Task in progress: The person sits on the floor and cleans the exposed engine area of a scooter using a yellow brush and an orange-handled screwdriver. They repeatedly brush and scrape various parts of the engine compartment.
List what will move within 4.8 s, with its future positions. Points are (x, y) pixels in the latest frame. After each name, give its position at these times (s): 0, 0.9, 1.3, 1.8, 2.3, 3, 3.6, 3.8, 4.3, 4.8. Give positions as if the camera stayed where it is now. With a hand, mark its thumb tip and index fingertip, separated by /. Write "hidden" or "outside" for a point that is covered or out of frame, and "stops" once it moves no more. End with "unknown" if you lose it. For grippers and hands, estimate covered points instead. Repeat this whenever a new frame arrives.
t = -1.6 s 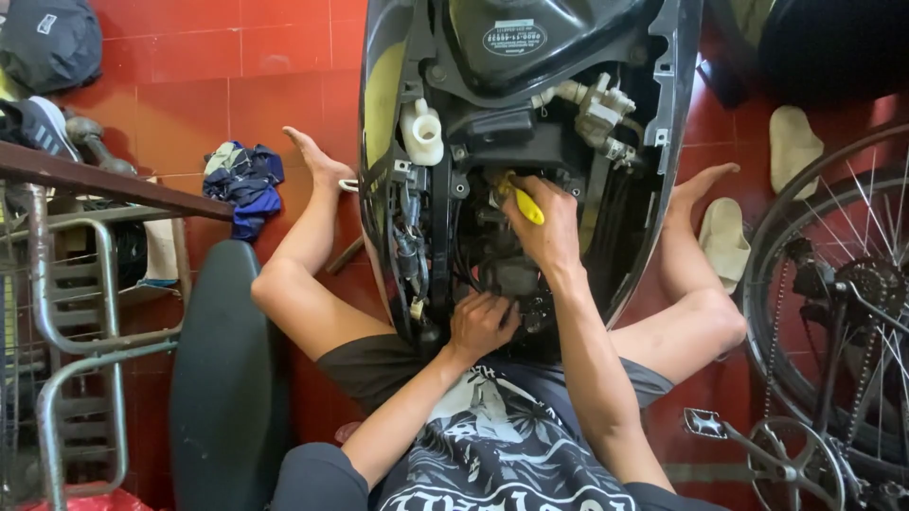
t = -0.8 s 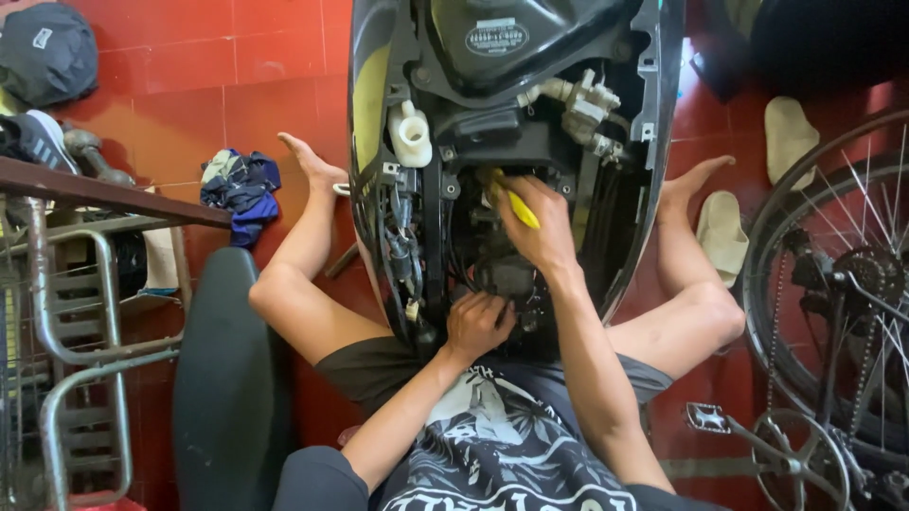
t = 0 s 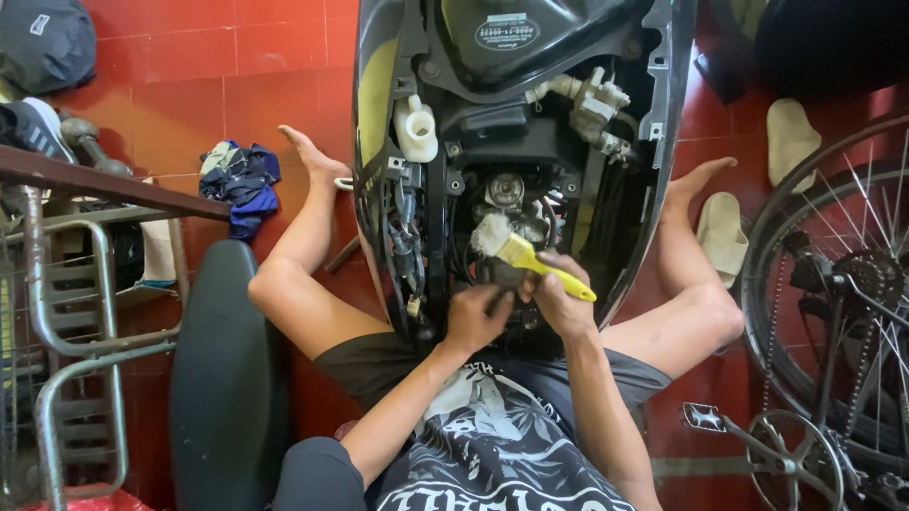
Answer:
yellow-handled brush: (528, 260) (538, 263) (505, 217) (518, 212) (518, 210) (521, 207) (521, 213) (520, 215) (513, 213) (512, 214)
left hand: (512, 295)/(501, 311) (492, 239)/(497, 270) (511, 273)/(504, 277) stops
right hand: (549, 276)/(541, 253) (540, 242)/(541, 271) (497, 202)/(492, 191) (517, 199)/(509, 203) (509, 201)/(502, 202) (512, 198)/(503, 194) (511, 197)/(509, 194) (511, 200)/(509, 196) (497, 205)/(505, 197) (493, 209)/(504, 201)

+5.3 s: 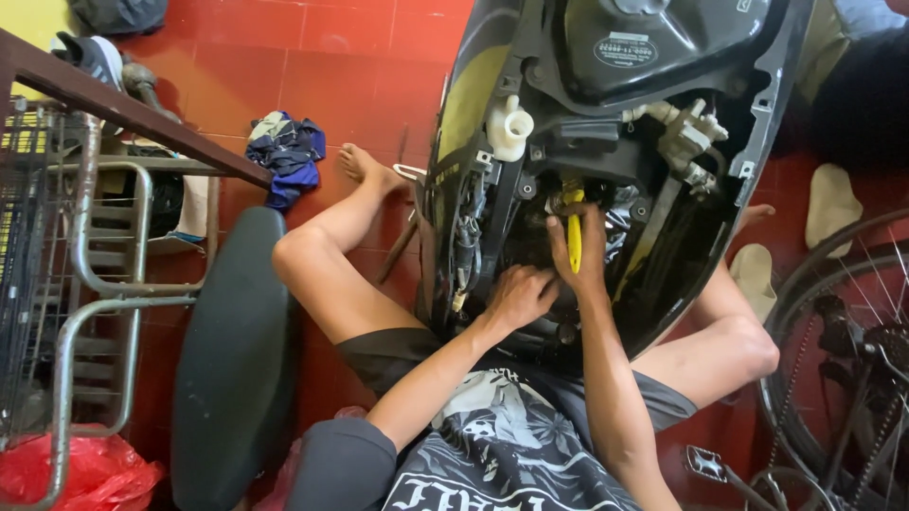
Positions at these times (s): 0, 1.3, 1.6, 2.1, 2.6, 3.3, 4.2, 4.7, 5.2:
right hand: (554, 218)/(567, 212) (555, 216)/(566, 213) (554, 216)/(566, 212) (555, 216)/(567, 212) (554, 215)/(567, 212) (555, 216)/(568, 212) (556, 215)/(569, 211) (558, 214)/(569, 211) (567, 203)/(563, 205)

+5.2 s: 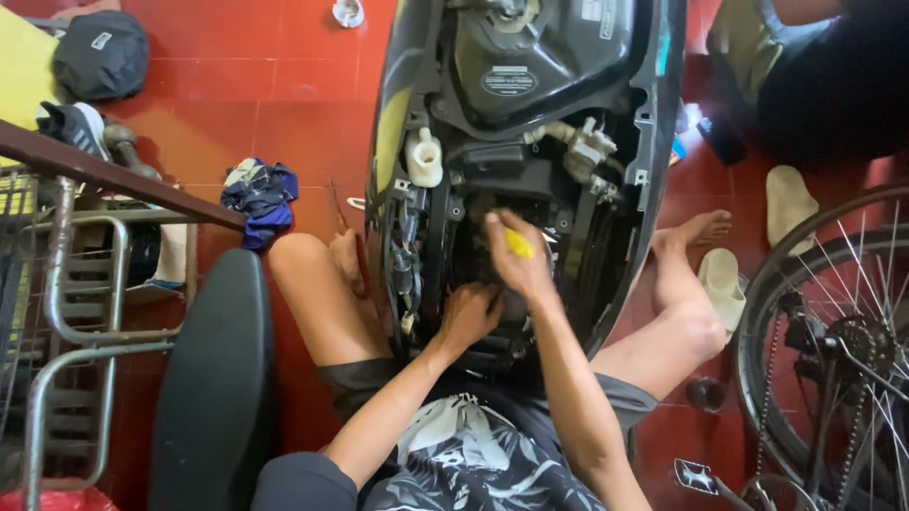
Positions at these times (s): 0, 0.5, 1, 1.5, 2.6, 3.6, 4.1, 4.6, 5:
yellow-handled brush: (508, 236) (501, 252) (518, 270) (546, 304) (529, 295) (558, 346) (554, 101) (508, 74) (494, 87)
orange-handled screwdriver: (339, 213) (339, 213) (339, 213) hidden hidden (502, 257) (477, 132) (438, 124) (432, 130)
left hand: (503, 294)/(497, 299) (501, 295)/(493, 302) (503, 293)/(493, 303) (470, 288)/(479, 294) (235, 220)/(222, 225) (510, 262)/(509, 250) (485, 199)/(502, 225) (477, 152)/(466, 89) (466, 147)/(465, 117)
right hand: (492, 220)/(493, 223) (481, 253)/(480, 250) (496, 281)/(501, 271) (532, 323)/(538, 312) (511, 312)/(522, 302) (530, 333)/(538, 290) (496, 83)/(494, 86) (442, 81)/(461, 69) (432, 95)/(449, 74)

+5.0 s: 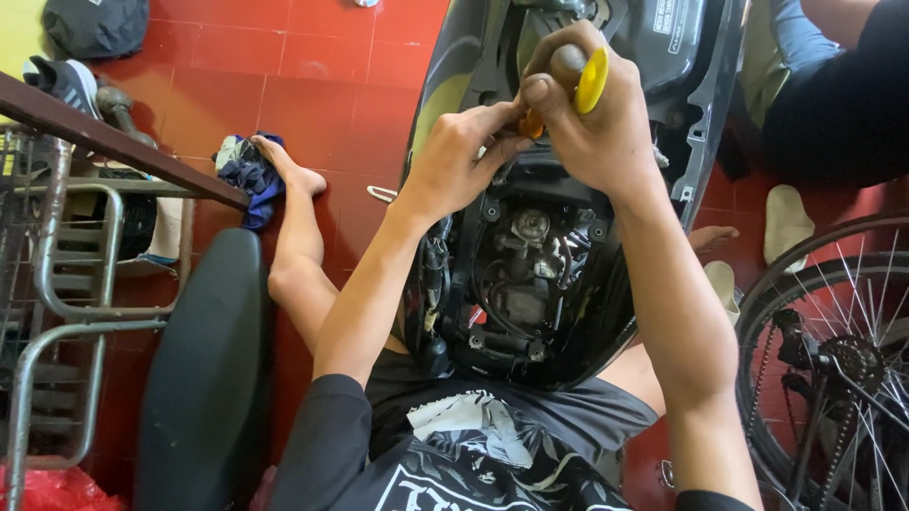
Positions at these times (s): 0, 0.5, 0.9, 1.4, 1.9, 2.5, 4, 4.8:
yellow-handled brush: (589, 85) (572, 90) (539, 82) (552, 109) (550, 79) (550, 218) (522, 259) (522, 259)
orange-handled screwdriver: (533, 124) (522, 128) (512, 118) (507, 121) (515, 114) (519, 103) (509, 119) (498, 115)
left hand: (529, 142)/(530, 112) (526, 147)/(509, 127) (514, 133)/(520, 134) (516, 149)/(515, 134) (523, 140)/(519, 112) (518, 135)/(526, 123) (508, 149)/(521, 145) (516, 144)/(499, 119)
right hand: (528, 86)/(537, 66) (505, 85)/(524, 75) (498, 66)/(503, 36) (507, 63)/(535, 106) (500, 42)/(525, 91) (532, 217)/(540, 224) (534, 38)/(526, 116) (506, 27)/(527, 53)

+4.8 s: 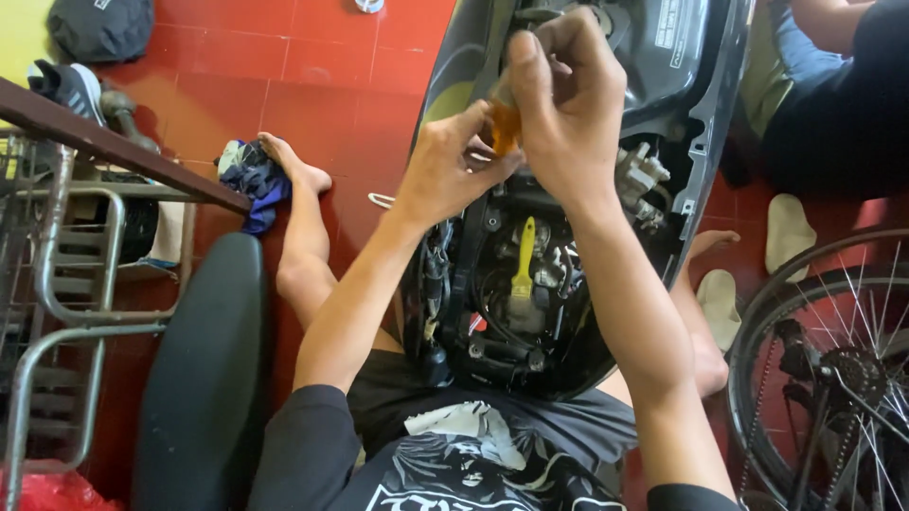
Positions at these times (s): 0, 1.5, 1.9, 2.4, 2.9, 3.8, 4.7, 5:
orange-handled screwdriver: (506, 131) (522, 150) (525, 139) (518, 142) (511, 144) (491, 161) (494, 141) (528, 179)
left hand: (523, 158)/(507, 133) (532, 170)/(525, 175) (532, 154)/(527, 148) (513, 155)/(518, 160) (529, 167)/(531, 159) (500, 183)/(497, 193) (513, 160)/(527, 140) (534, 192)/(537, 195)
right hand: (517, 47)/(537, 72) (531, 89)/(565, 136) (552, 39)/(528, 104) (524, 60)/(528, 107) (518, 62)/(554, 119) (486, 70)/(501, 163) (480, 35)/(495, 100) (615, 152)/(601, 179)

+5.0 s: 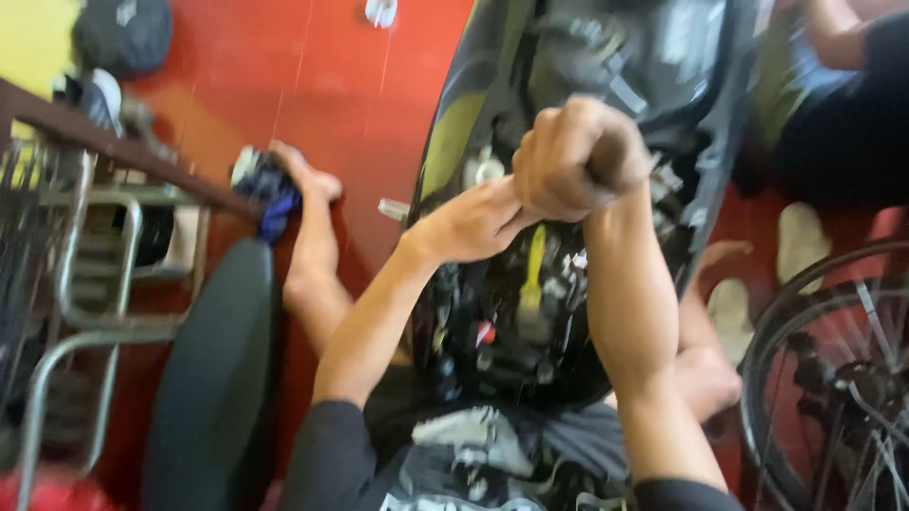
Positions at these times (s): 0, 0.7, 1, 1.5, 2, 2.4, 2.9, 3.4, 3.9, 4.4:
orange-handled screwdriver: (537, 196) (538, 148) (536, 162) (524, 158) (541, 150) (543, 145) (545, 151) (543, 147) (548, 163) (596, 207)
left hand: (542, 208)/(543, 211) (544, 173)/(547, 164) (555, 182)/(552, 156) (547, 172)/(514, 157) (551, 172)/(541, 149) (541, 171)/(545, 159) (550, 176)/(537, 168) (549, 174)/(553, 141) (536, 203)/(519, 162) (515, 210)/(505, 204)
right hand: (623, 172)/(608, 196) (531, 40)/(526, 88) (577, 56)/(542, 142) (480, 106)/(577, 135) (515, 130)/(605, 97) (564, 146)/(536, 137) (557, 137)/(548, 139) (574, 140)/(546, 122) (562, 128)/(571, 118) (626, 220)/(612, 191)

